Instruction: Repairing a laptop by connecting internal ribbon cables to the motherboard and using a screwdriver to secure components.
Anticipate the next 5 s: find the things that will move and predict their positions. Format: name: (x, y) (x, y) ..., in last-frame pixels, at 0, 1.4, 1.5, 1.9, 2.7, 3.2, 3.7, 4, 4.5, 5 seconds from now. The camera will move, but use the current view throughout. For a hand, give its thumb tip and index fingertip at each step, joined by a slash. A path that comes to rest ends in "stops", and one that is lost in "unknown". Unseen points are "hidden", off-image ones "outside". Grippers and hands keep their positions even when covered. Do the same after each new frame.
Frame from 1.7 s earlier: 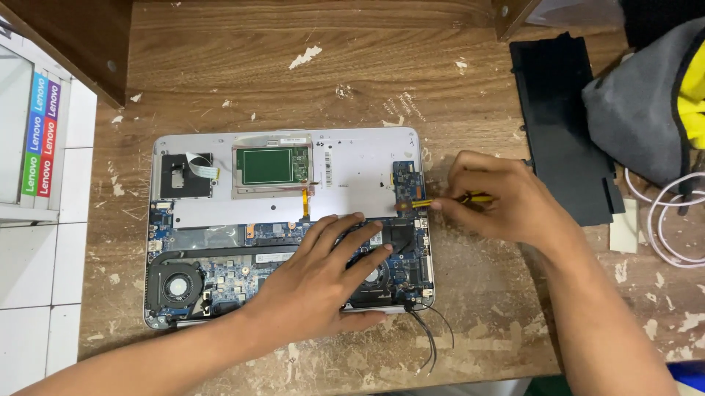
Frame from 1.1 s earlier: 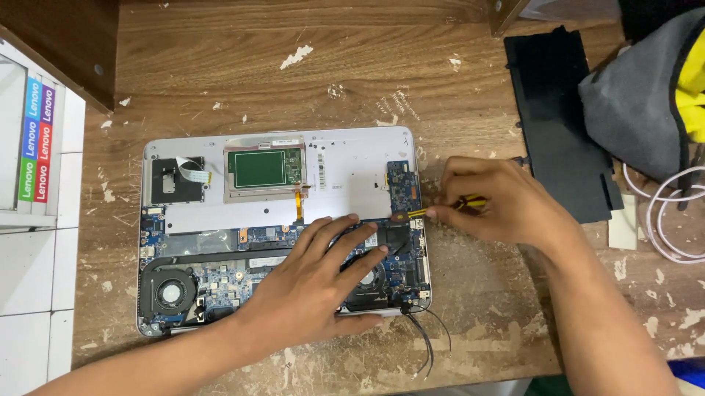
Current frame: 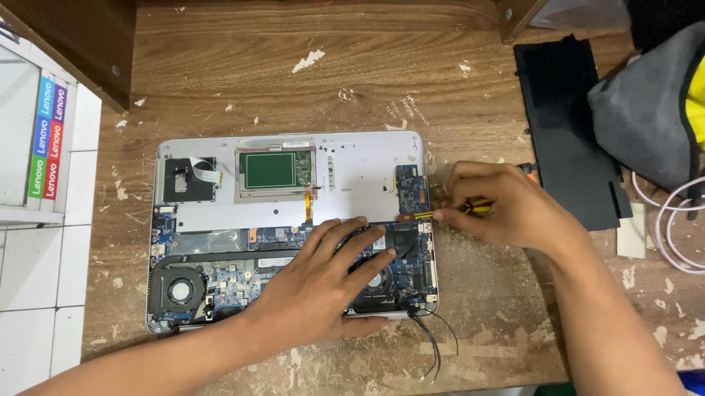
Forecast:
small yellow-handled brush: (443, 213) (441, 220) (432, 223) (431, 226) (435, 227) (447, 223) (458, 205) (444, 216) (426, 219) (419, 224)
right hand: (438, 219)/(459, 224) (437, 225)/(458, 230) (425, 228)/(443, 233) (424, 231)/(442, 234) (427, 233)/(454, 235) (442, 232)/(467, 234) (449, 210)/(479, 215) (438, 222)/(462, 229) (416, 221)/(438, 224) (412, 224)/(438, 228)

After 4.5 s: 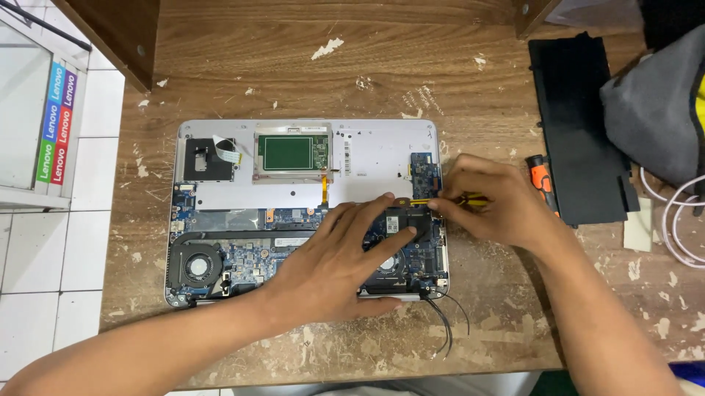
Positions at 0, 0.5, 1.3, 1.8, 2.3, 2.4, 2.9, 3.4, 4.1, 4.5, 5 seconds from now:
small yellow-handled brush: (441, 201) (433, 206) (440, 209) (466, 185) (463, 187) (463, 187) (466, 186) (452, 203) (445, 235) (448, 215) (445, 233)
opened silver laptop with exposed motherboard: (308, 211) (308, 211) (308, 211) (308, 211) (308, 211) (307, 206) (298, 216) (288, 230) stops
left hand: (397, 306)/(410, 230) (395, 303)/(407, 226) (398, 305)/(403, 218) (402, 305)/(404, 219) (400, 303)/(401, 222) (400, 305)/(401, 222) (383, 318)/(397, 230) (370, 346)/(388, 239) (393, 319)/(392, 238) (391, 320)/(391, 237) (394, 311)/(393, 232)
right hand: (431, 203)/(452, 206) (426, 206)/(451, 211) (433, 211)/(447, 215) (460, 186)/(488, 192) (458, 190)/(480, 187) (459, 189)/(482, 188) (461, 188)/(482, 187) (448, 205)/(465, 208) (440, 240)/(465, 239) (440, 219)/(462, 222) (440, 235)/(462, 236)

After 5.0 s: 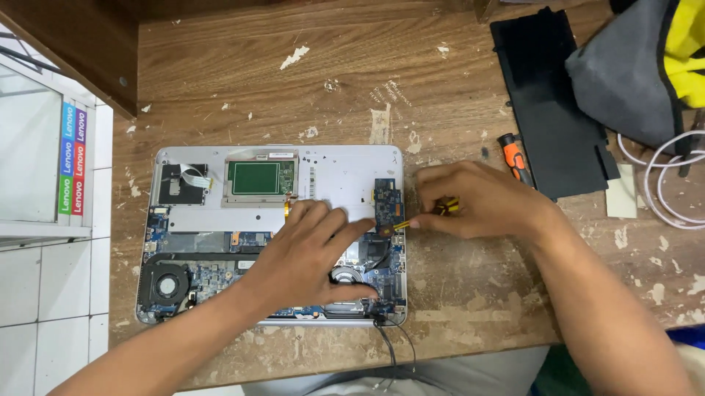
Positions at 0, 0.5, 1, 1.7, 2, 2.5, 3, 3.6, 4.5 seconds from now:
small yellow-handled brush: (420, 220) (422, 212) (422, 191) (424, 200) (428, 190) (422, 207) (424, 195) (425, 188) (431, 184)
opened silver laptop with exposed motherboard: (274, 232) (275, 235) (277, 218) (268, 211) (268, 211) (268, 213) (275, 215) stops
left hand: (377, 300)/(369, 224) (388, 255)/(386, 198) (396, 240)/(390, 184) (400, 230)/(392, 172) (396, 231)/(393, 170) (393, 234)/(394, 182) (394, 234)/(392, 190) (395, 230)/(394, 184) (397, 230)/(394, 182)
right hand: (414, 222)/(437, 222) (418, 214)/(436, 211) (416, 190)/(438, 190) (417, 205)/(440, 205) (421, 190)/(447, 191) (415, 212)/(441, 210) (416, 198)/(440, 197) (418, 190)/(438, 188) (425, 185)/(444, 182)

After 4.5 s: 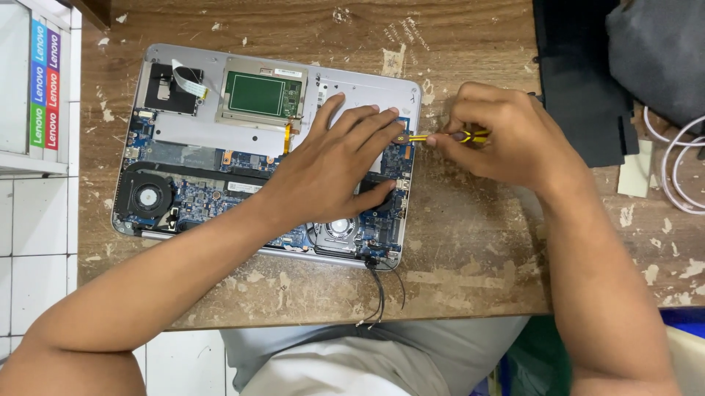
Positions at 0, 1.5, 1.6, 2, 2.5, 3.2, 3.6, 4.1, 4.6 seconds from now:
small yellow-handled brush: (441, 137) (436, 141) (433, 151) (432, 149) (454, 130) (452, 133) (445, 142) (425, 153) (430, 147)
left hand: (398, 183)/(401, 129) (396, 184)/(401, 126) (397, 185)/(401, 125) (397, 184)/(400, 125) (396, 196)/(403, 121) (395, 199)/(407, 109) (394, 200)/(407, 110) (394, 199)/(406, 116) (394, 199)/(405, 117)
right hand: (434, 139)/(455, 136) (427, 143)/(455, 146) (424, 158)/(454, 159) (427, 152)/(451, 156) (449, 131)/(477, 131) (451, 135)/(473, 134) (444, 143)/(463, 142) (415, 153)/(441, 153) (422, 148)/(444, 150)

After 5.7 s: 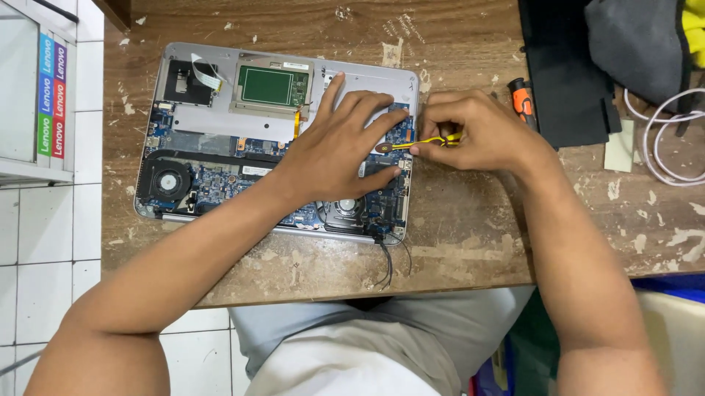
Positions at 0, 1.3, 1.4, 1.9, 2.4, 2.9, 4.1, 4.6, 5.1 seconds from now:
small yellow-handled brush: (420, 143) (423, 129) (423, 128) (424, 125) (428, 123) (427, 122) (434, 142) (439, 143) (439, 148)
left hand: (400, 173)/(406, 113) (394, 165)/(398, 119) (394, 163)/(398, 119) (395, 162)/(398, 114) (395, 162)/(399, 112) (394, 162)/(399, 112) (396, 173)/(402, 118) (379, 177)/(381, 151) (386, 182)/(388, 164)
right hand: (414, 150)/(437, 144) (416, 132)/(429, 129) (416, 131)/(429, 128) (415, 127)/(430, 122) (422, 127)/(440, 126) (420, 127)/(439, 126) (439, 144)/(449, 143) (446, 144)/(455, 145) (434, 154)/(450, 146)

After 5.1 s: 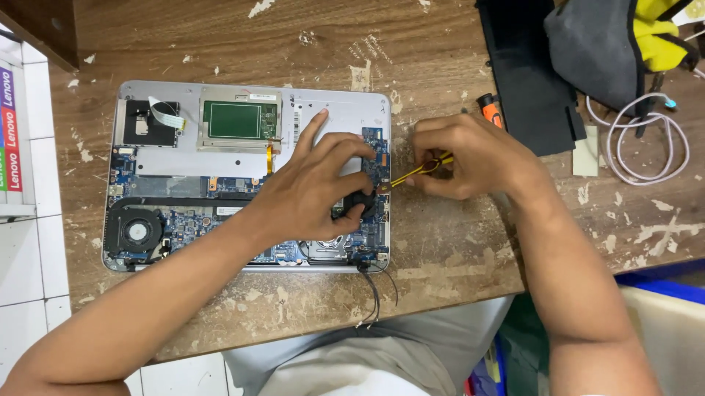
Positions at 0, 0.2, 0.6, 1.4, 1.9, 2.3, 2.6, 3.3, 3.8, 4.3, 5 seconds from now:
small yellow-handled brush: (415, 173) (416, 173) (412, 181) (411, 175) (404, 183) (396, 188) (394, 193) (388, 187) (395, 190) (397, 185) (395, 181)
left hand: (366, 213)/(366, 194) (365, 210)/(374, 195) (374, 209)/(368, 199) (370, 190)/(364, 177) (365, 186)/(361, 175) (364, 188)/(361, 176) (363, 186)/(360, 178) (365, 185)/(358, 176) (363, 185)/(358, 176) stops
right hand: (412, 178)/(426, 170) (408, 181)/(432, 170) (400, 190)/(429, 172) (402, 181)/(428, 170) (394, 191)/(428, 179) (383, 197)/(414, 191) (384, 199)/(419, 190) (382, 196)/(407, 187) (388, 199)/(414, 189) (393, 191)/(419, 183) (388, 189)/(412, 182)

